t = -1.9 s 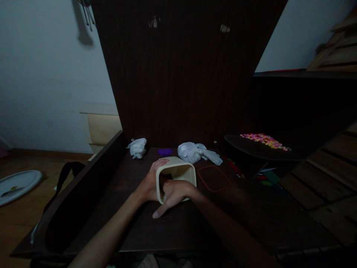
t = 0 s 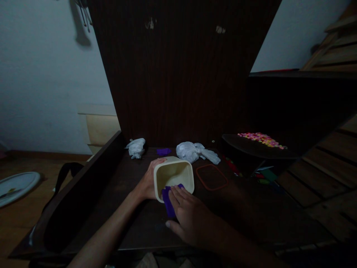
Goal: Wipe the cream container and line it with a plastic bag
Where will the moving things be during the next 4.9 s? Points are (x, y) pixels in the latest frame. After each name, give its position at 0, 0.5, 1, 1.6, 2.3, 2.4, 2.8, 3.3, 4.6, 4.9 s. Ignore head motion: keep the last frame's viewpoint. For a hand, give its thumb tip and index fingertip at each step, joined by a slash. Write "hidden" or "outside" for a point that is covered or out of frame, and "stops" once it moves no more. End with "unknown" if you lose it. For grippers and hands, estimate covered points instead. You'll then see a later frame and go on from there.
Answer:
cream plastic container: (173, 179) (176, 180) (174, 179) (173, 178) (170, 168) (171, 166) (173, 163) (171, 171) (176, 178) (177, 180)
purple cloth: (170, 199) (180, 188) (174, 176) (175, 186) (170, 185) (170, 183) (167, 180) (158, 182) (179, 184) (179, 178)
left hand: (169, 198)/(166, 163) (172, 199)/(168, 163) (171, 198)/(168, 164) (169, 198)/(166, 162) (167, 186)/(158, 154) (165, 182)/(156, 154) (169, 186)/(157, 157) (169, 185)/(157, 158) (172, 197)/(169, 161) (172, 199)/(172, 164)
right hand: (166, 227)/(166, 193) (174, 220)/(174, 192) (170, 217)/(166, 181) (175, 206)/(173, 187) (181, 195)/(171, 186) (181, 193)/(170, 182) (173, 189)/(165, 178) (161, 195)/(157, 177) (170, 212)/(172, 188) (167, 226)/(170, 193)

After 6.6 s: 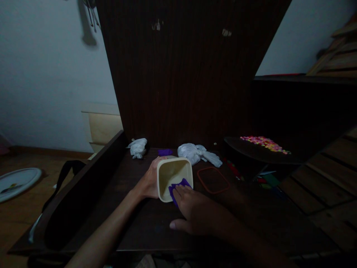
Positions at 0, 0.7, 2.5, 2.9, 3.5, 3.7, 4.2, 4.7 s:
purple cloth: (178, 189) (171, 177) (170, 178) (172, 181) (176, 185) (174, 178) (170, 184) (164, 190)
left hand: (171, 197)/(166, 161) (172, 200)/(167, 163) (170, 198)/(165, 162) (170, 197)/(165, 162) (169, 202)/(166, 163) (170, 200)/(166, 163) (167, 185)/(165, 163) (170, 194)/(165, 163)
right hand: (172, 231)/(172, 190) (156, 225)/(162, 197) (153, 223)/(160, 197) unknown

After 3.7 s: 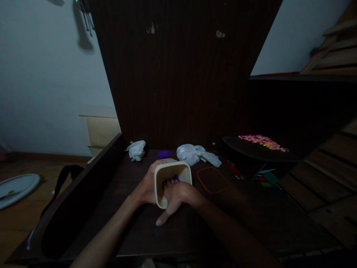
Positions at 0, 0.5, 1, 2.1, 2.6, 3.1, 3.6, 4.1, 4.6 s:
cream plastic container: (173, 182) (174, 184) (172, 181) (172, 182) (172, 181) (172, 182) (171, 181) (170, 179) (168, 177)
purple cloth: (173, 180) (169, 186) (163, 193) (172, 178) (166, 186) (176, 193) (171, 182) (156, 186) (149, 193)
left hand: (170, 203)/(165, 165) (166, 187)/(164, 165) (170, 196)/(164, 165) (169, 201)/(165, 164) (169, 198)/(163, 163) (167, 200)/(164, 164) (167, 198)/(164, 164) (164, 185)/(160, 162) (161, 181)/(160, 161)
right hand: (163, 229)/(161, 188) (139, 211)/(143, 198) (141, 231)/(153, 185) (160, 230)/(162, 201) (149, 233)/(147, 196) (166, 243)/(167, 194) (152, 230)/(156, 203) (140, 204)/(143, 184) (137, 232)/(150, 183)

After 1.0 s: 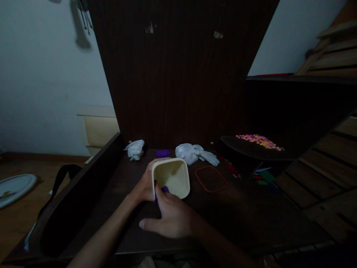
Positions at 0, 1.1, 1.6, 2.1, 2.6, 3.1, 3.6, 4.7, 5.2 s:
purple cloth: (162, 191) (171, 177) (165, 185) (175, 191) (170, 181) (155, 184) (148, 191) (180, 170) (177, 182)
left hand: (169, 195)/(163, 163) (168, 200)/(164, 163) (167, 197)/(162, 162) (166, 198)/(163, 163) (166, 197)/(163, 163) (163, 183)/(159, 161) (160, 180)/(159, 160) (169, 194)/(166, 160) (171, 196)/(169, 163)
right hand: (140, 228)/(152, 184) (159, 227)/(161, 199) (148, 230)/(146, 194) (165, 240)/(165, 193) (151, 227)/(155, 201) (139, 202)/(142, 183) (137, 229)/(149, 182) (182, 205)/(175, 169) (167, 220)/(174, 192)

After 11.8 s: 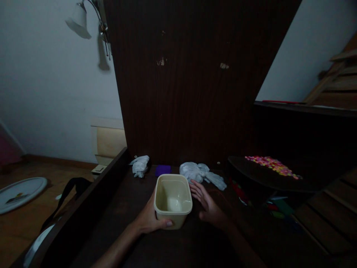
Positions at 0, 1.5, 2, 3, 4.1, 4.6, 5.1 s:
white plastic bag: (140, 165) (156, 148) (164, 151) (183, 157) (181, 156) (191, 152) (190, 170)
left hand: (171, 225)/(165, 185) (146, 138)/(146, 142) (147, 143)/(146, 148) (163, 160)/(159, 138) (171, 141)/(168, 133) (182, 161)/(162, 126) (165, 161)/(164, 154)
right hand: (198, 217)/(189, 181) (169, 160)/(169, 146) (183, 142)/(183, 142) (192, 144)/(195, 147) (186, 180)/(178, 155) (208, 134)/(191, 137) unknown

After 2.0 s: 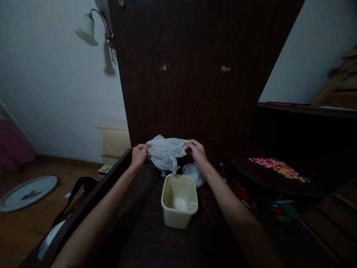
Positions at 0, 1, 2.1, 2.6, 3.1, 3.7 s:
white plastic bag: (166, 153) (185, 158) (183, 157) (193, 154) (191, 171) (189, 143)
left hand: (150, 145)/(149, 149) (166, 161)/(161, 140) (173, 143)/(170, 135) (183, 162)/(165, 129) (167, 162)/(166, 155) (171, 165)/(160, 140)
right hand: (185, 144)/(185, 144) (194, 146)/(196, 148) (187, 181)/(180, 156) (209, 136)/(192, 139) unknown

